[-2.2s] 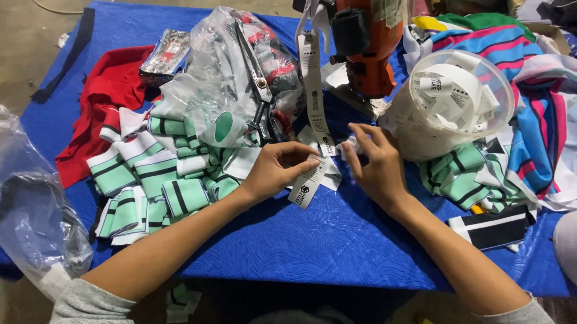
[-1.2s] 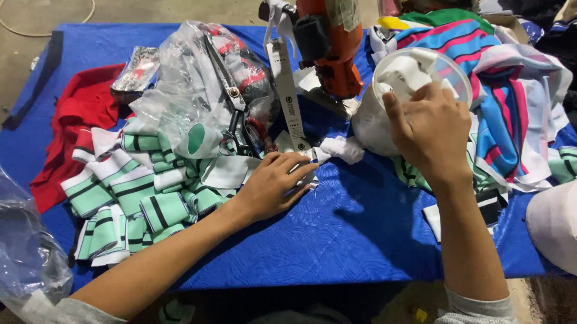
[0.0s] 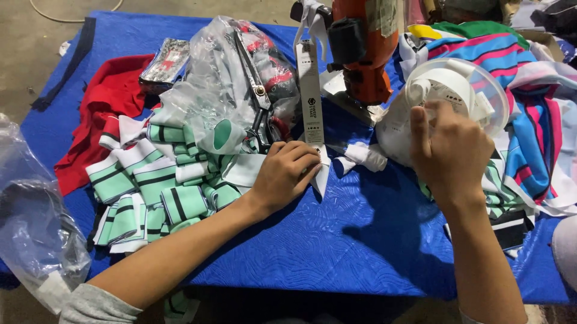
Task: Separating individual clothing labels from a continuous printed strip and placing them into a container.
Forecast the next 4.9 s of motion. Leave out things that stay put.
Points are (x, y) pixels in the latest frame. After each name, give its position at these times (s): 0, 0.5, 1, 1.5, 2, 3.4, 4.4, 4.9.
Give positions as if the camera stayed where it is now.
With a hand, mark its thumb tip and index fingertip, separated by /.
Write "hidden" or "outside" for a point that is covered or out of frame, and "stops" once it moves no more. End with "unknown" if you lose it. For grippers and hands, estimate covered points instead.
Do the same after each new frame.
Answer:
long white printed label strip: (310, 99) (312, 101) (317, 118) (317, 120) (301, 143) (316, 144) (309, 143) (305, 140)
thread snips wrapped in white cloth: (362, 156) (362, 156) (362, 156) (362, 156) (362, 156) (345, 158) (347, 155) (345, 166)
left hand: (321, 166)/(319, 162) (320, 162)/(316, 164) (327, 192)/(326, 191) (333, 202)/(332, 190) (295, 146)/(289, 116) (313, 169)/(305, 156) (310, 161)/(308, 149) (307, 159)/(307, 141)
right hand: (415, 110)/(426, 110) (409, 117)/(423, 121) (431, 111)/(466, 97) (327, 163)/(331, 183) (295, 220)/(306, 228) (323, 162)/(328, 157) (329, 158)/(328, 159) (343, 154)/(348, 183)

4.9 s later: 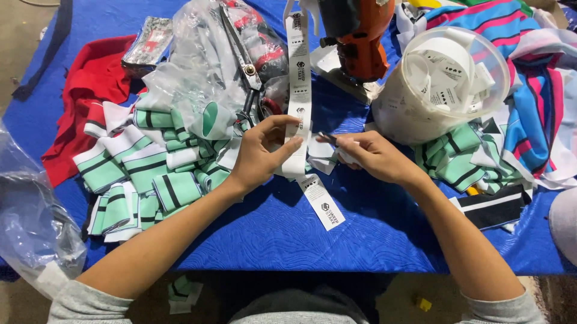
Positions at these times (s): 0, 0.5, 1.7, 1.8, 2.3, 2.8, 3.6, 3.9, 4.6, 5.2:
long white printed label strip: (298, 121) (309, 124) stops
thread snips wrapped in white cloth: (339, 147) (343, 160) (336, 160) stops
left hand: (301, 141)/(299, 122) (312, 168)/(317, 140) stops
right hand: (337, 134)/(343, 164) (337, 152)/(337, 166) (319, 157)/(340, 178) (319, 158)/(342, 179) (319, 157)/(342, 180) (320, 157)/(336, 181) (322, 156)/(341, 179) (319, 155)/(334, 178) stops

